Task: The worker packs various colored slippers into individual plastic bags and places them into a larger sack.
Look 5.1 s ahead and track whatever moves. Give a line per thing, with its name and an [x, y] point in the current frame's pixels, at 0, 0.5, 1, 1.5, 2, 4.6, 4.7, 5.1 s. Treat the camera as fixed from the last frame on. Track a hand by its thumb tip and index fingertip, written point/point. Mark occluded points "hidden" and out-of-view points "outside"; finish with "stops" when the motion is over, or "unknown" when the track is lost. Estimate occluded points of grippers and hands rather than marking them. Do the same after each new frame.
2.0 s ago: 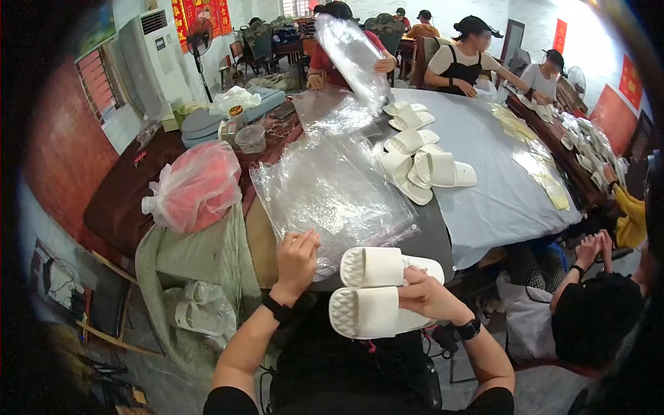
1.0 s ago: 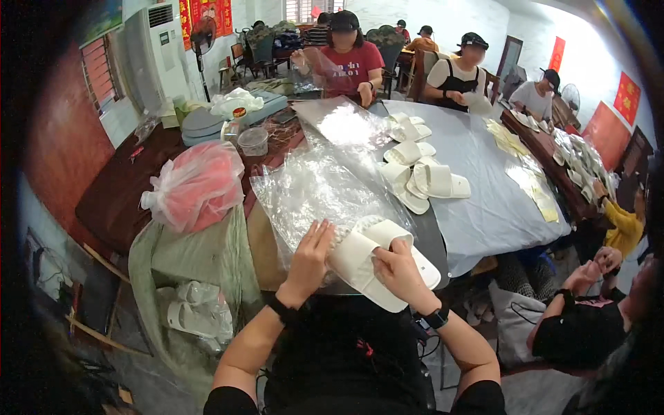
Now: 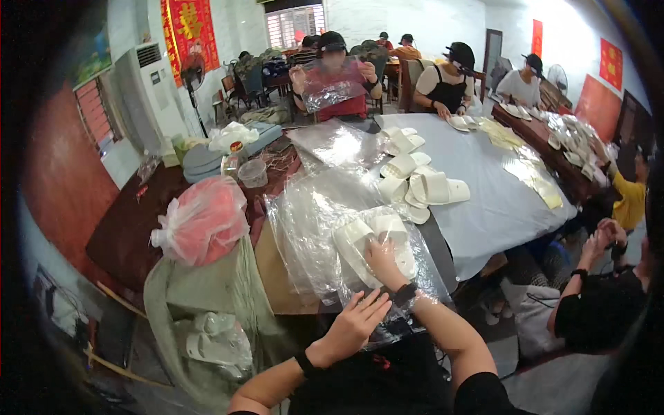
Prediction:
pair of white slippers: [373, 245] [374, 243] [374, 243] [375, 245] [376, 246] [204, 358] [217, 337] [206, 335]
clear plastic bag: [379, 265] [383, 264] [389, 261] [387, 248] [384, 234] [203, 357] [217, 336] [206, 334]
left hand: [368, 320]/[387, 302] [332, 299]/[351, 283] [324, 317]/[347, 306] [328, 310]/[331, 307] [326, 300]/[328, 281] [276, 332]/[262, 323] [262, 328]/[249, 323] [231, 339]/[226, 328]
right hand: [366, 248]/[366, 235] [396, 298]/[389, 281] [453, 291]/[431, 275] [435, 285]/[431, 283] [430, 278]/[430, 258] [449, 264]/[446, 264] [444, 266]/[441, 266] [422, 271]/[415, 267]

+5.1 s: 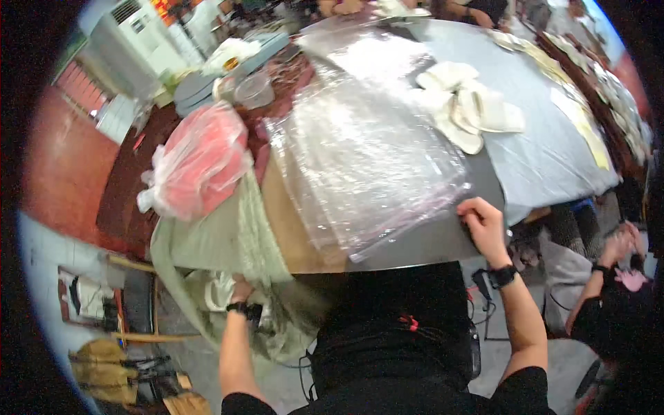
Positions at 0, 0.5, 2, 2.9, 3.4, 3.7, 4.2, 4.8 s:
pair of white slippers: [221, 290] [239, 314] stops
clear plastic bag: [221, 290] [239, 314] stops
pair of white slippers: [488, 110] [488, 110] [504, 122] [468, 105] [486, 69] [539, 61] [487, 150] [484, 152]
left hand: [250, 285]/[244, 272] [293, 282]/[292, 272] unknown
right hand: [469, 214]/[462, 209] [459, 211]/[452, 207] [522, 118]/[515, 116] [466, 98]/[470, 100] [507, 66]/[502, 72] [551, 65]/[542, 60] [501, 141]/[493, 134] [492, 169]/[486, 159]

